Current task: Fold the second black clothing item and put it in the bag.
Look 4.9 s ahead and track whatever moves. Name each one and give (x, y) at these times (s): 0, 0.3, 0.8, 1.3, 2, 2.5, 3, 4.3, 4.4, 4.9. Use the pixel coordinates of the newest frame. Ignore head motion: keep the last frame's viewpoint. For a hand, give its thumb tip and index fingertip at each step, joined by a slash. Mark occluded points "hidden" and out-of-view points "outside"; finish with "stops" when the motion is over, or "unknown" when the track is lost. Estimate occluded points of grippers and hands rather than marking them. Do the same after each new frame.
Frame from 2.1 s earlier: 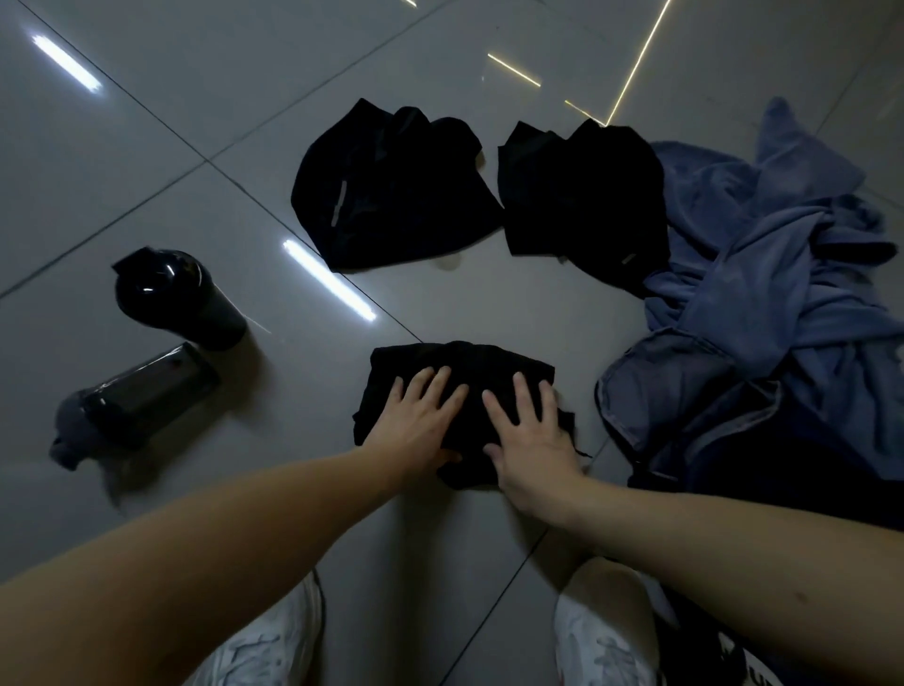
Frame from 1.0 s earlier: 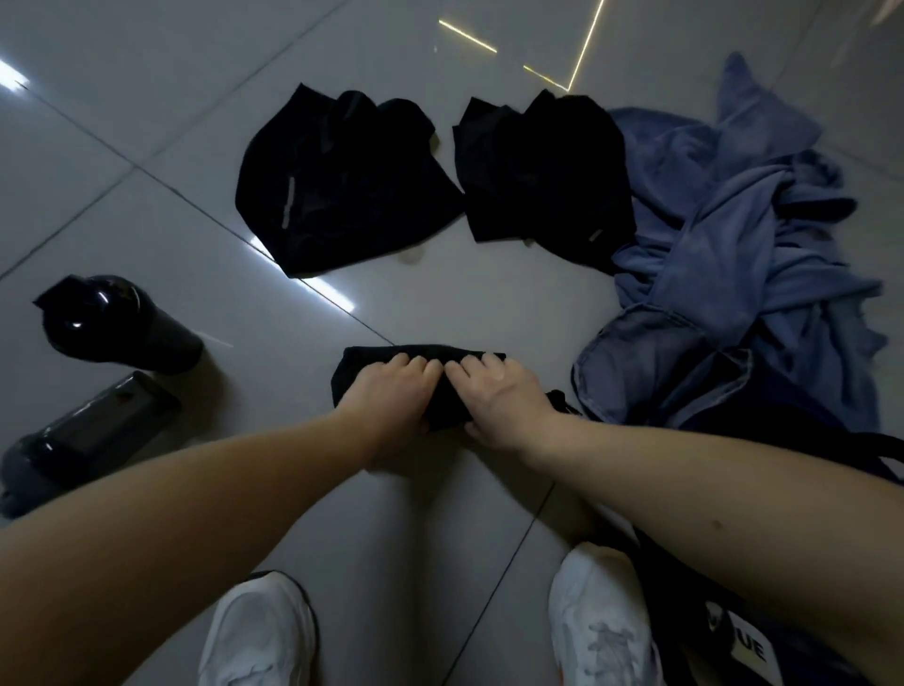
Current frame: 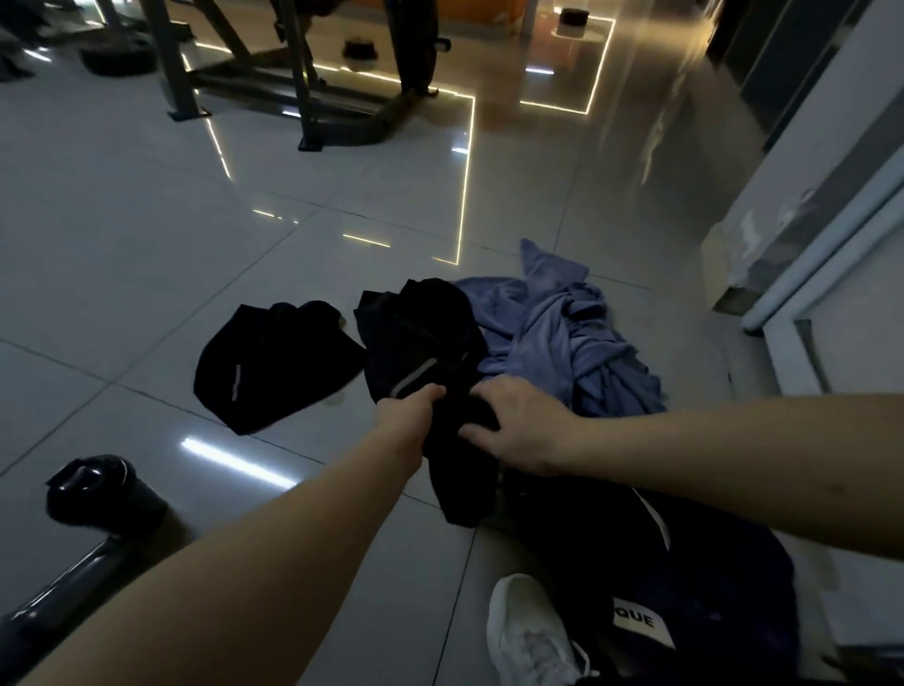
black T-shirt with grey stripes: (449, 424) (524, 409) (623, 457) (675, 510) (637, 529) (612, 525) (647, 554) (670, 570) (673, 574) (686, 560)
navy duffel bag: (650, 559) (650, 559) (650, 559) (650, 559) (650, 559) (638, 554) (664, 545) (619, 543) (623, 546) (625, 547)
left hand: (445, 387)/(422, 400) (539, 389)/(528, 383) (635, 424)/(562, 398) (693, 518)/(660, 442) (617, 510)/(609, 463) (589, 502)/(583, 459) (665, 536)/(679, 504) (680, 579)/(666, 506) (674, 583)/(670, 514) (677, 550)/(680, 526)
right hand: (457, 428)/(467, 397) (540, 376)/(537, 399) (640, 454)/(641, 454) (689, 500)/(697, 501) (698, 561)/(708, 524) (689, 541)/(691, 521) (720, 471)/(732, 472) (719, 636)/(714, 633) (724, 640)/(710, 629) (734, 634)/(713, 617)

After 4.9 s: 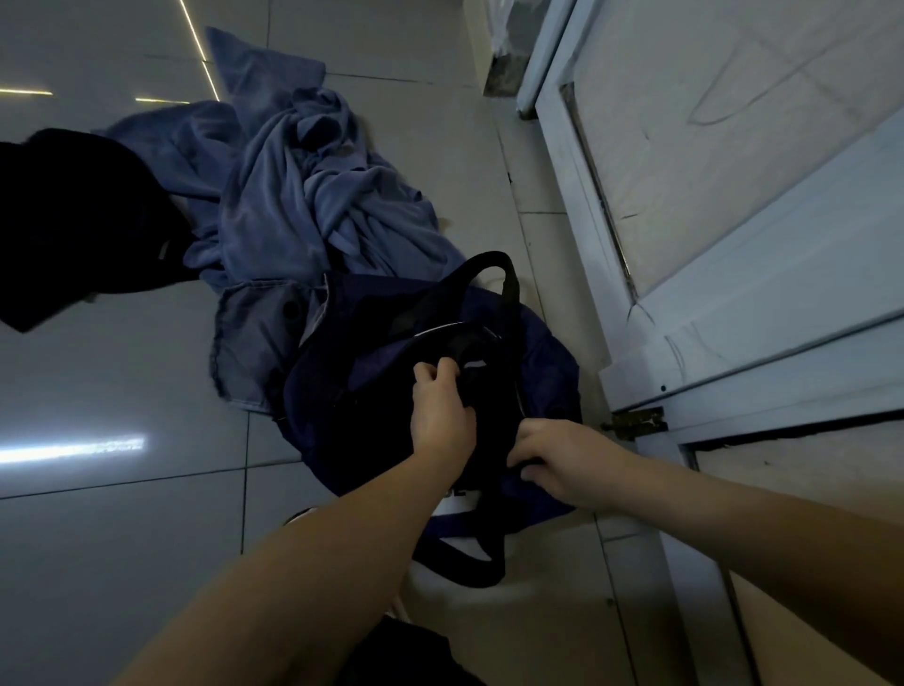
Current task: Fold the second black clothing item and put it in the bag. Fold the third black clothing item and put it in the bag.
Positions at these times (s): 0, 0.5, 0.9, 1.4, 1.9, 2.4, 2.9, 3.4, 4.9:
black T-shirt with grey stripes: (473, 410) (468, 407) (464, 393) (463, 389) (456, 379) hidden hidden hidden hidden
navy duffel bag: (435, 403) (440, 400) (443, 400) (442, 402) (443, 401) (337, 369) stops
left hand: (464, 403)/(462, 378) (500, 414)/(468, 385) (487, 410)/(488, 358) (481, 427)/(506, 374) (488, 419)/(507, 376) (294, 365)/(307, 348) outside outside outside
right hand: (517, 471)/(501, 460) (510, 481)/(487, 464) (512, 377)/(525, 354) (520, 336)/(525, 345) (518, 332)/(523, 342) (343, 287)/(367, 299) (26, 331)/(49, 334) outside outside

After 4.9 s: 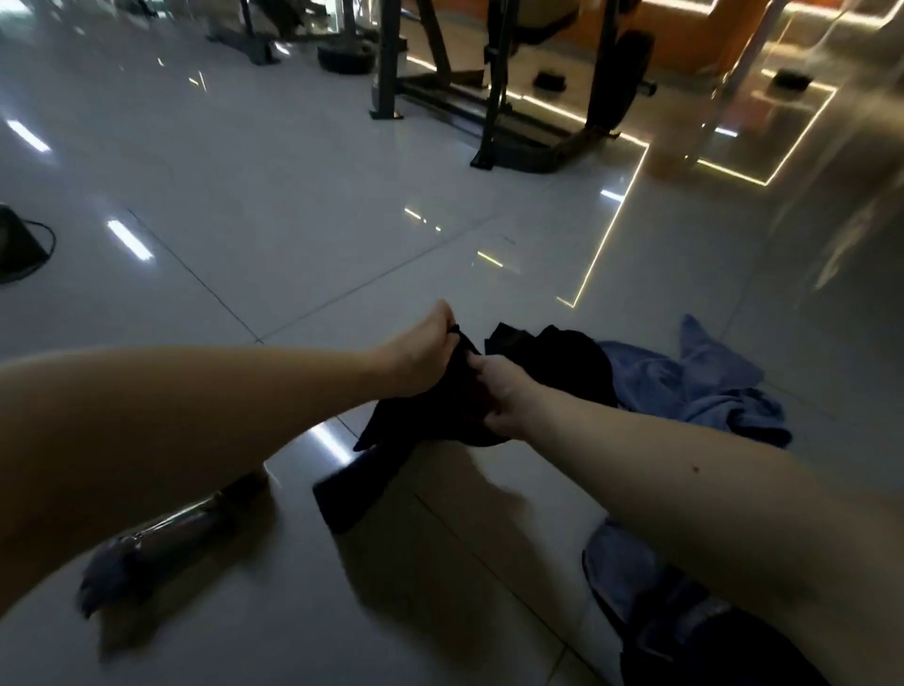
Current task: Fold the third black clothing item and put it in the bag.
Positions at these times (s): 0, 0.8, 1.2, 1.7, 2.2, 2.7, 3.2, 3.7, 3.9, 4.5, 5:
black T-shirt with grey stripes: (417, 417) (451, 473) (470, 446) (464, 454) (484, 453) (455, 475) (440, 476) (476, 430) (482, 401) (547, 504) (479, 484)
left hand: (450, 336)/(443, 335) (425, 287)/(419, 295) (380, 292)/(378, 296) (453, 379)/(411, 343) (418, 368)/(401, 373) (478, 352)/(474, 360) (403, 374)/(409, 366) (347, 253)/(364, 249) (361, 166)/(370, 168) outside (392, 276)/(361, 273)
right hand: (461, 352)/(440, 367) (563, 452)/(574, 449) (617, 413)/(609, 421) (632, 332)/(628, 358) (671, 353)/(672, 370) (502, 424)/(511, 379) (555, 384)/(557, 380) (653, 348)/(638, 333) (709, 299)/(686, 288) outside (649, 298)/(650, 310)

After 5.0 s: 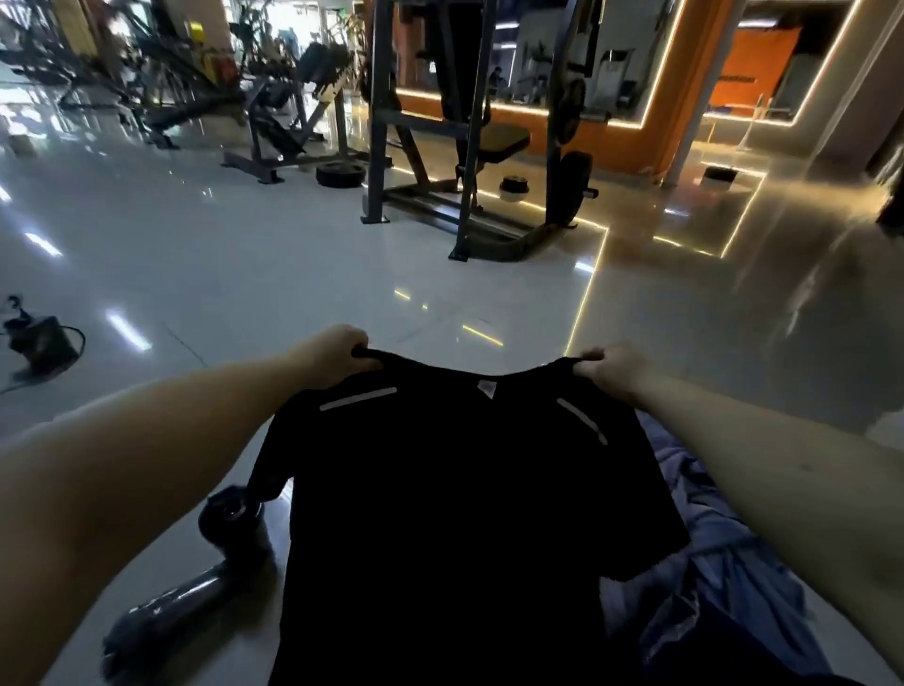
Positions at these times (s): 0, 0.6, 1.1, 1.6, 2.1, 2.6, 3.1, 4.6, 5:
black T-shirt with grey stripes: (452, 523) (431, 536) (435, 559) (436, 556) (438, 523) (433, 531) (439, 523) (411, 621) (426, 595)
left hand: (380, 364)/(357, 363) (388, 426)/(388, 415) (414, 625)/(398, 619) outside (390, 590)/(368, 582) (330, 592)/(344, 586) (308, 563)/(320, 562) outside/(267, 678) (309, 567)/(317, 556)
right hand: (570, 370)/(572, 379) (502, 439)/(501, 430) (487, 638)/(496, 627) outside (526, 600)/(524, 596) (542, 621)/(526, 607) (593, 588)/(591, 591) outside (552, 549)/(555, 547)

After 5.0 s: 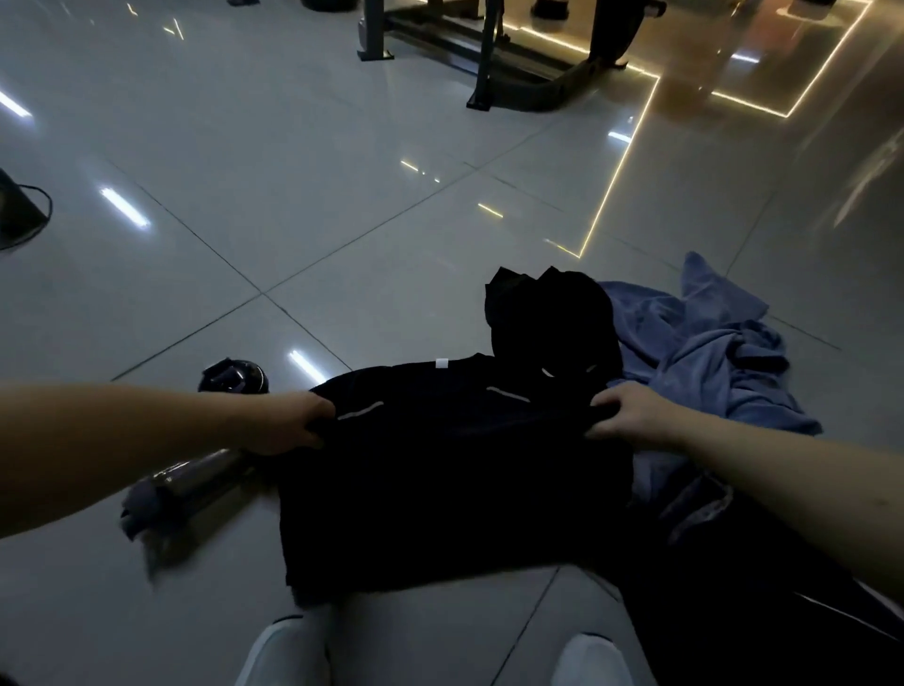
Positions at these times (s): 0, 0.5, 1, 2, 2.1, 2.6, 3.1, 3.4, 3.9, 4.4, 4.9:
black T-shirt with grey stripes: (445, 474) (440, 449) (450, 441) (445, 438) (450, 435) (429, 433) (453, 440) (459, 450) (428, 464) (425, 467) (429, 475)
left hand: (318, 444)/(326, 433) (337, 349)/(331, 350) (476, 468)/(473, 442) (552, 448)/(538, 455) (562, 444)/(540, 462) (536, 459)/(532, 462) (583, 441)/(577, 447) (565, 441)/(562, 453) (426, 512)/(418, 530) (374, 496)/(353, 518) (351, 479)/(340, 472)
right hand: (586, 434)/(589, 430) (546, 355)/(551, 350) (555, 465)/(574, 447) (564, 496)/(568, 503) (549, 479)/(550, 479) (550, 410)/(554, 431) (579, 390)/(580, 389) (558, 376)/(559, 368) (412, 451)/(420, 418) (494, 552)/(472, 519) (498, 569)/(475, 535)

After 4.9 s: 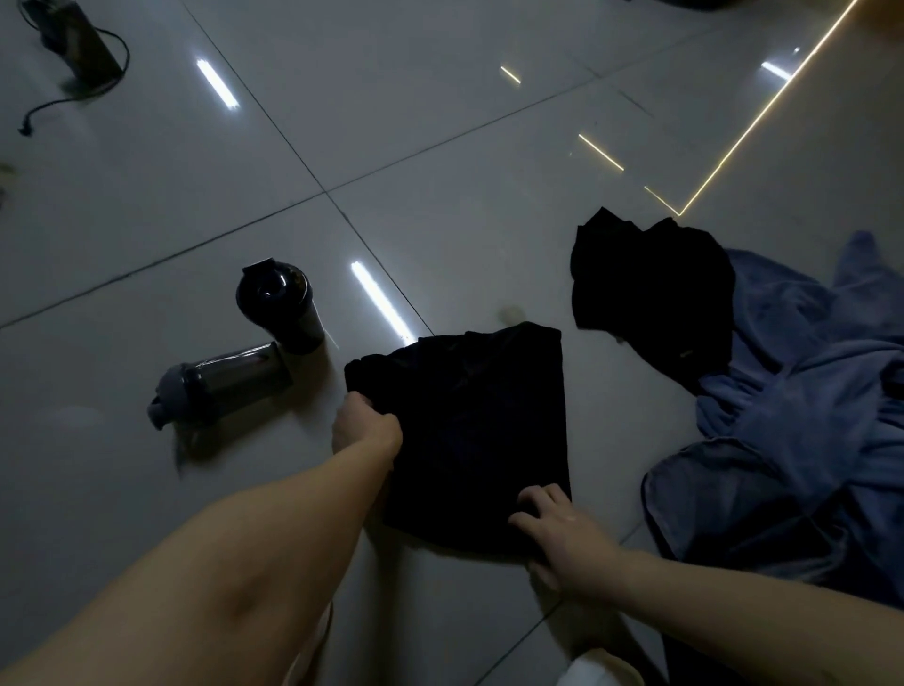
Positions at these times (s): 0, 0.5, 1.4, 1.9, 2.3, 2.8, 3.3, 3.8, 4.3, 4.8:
black T-shirt with grey stripes: (469, 436) (474, 434) (475, 429) (474, 422) (475, 408) (460, 411) (471, 416) (488, 418) (519, 404) outside
left hand: (384, 419)/(374, 408) (441, 515)/(442, 487) (424, 522)/(435, 491) (435, 436)/(430, 428) (433, 360)/(427, 341) (479, 433)/(473, 387) (454, 410)/(399, 395) (444, 405)/(421, 388) (494, 381)/(474, 367) outside
right hand: (525, 557)/(507, 512) (547, 539)/(534, 510) (564, 538)/(555, 524) (579, 448)/(576, 452) (564, 383)/(584, 382) (528, 405)/(552, 408) (534, 419)/(544, 403) (547, 426)/(555, 413) (552, 402)/(555, 388) outside

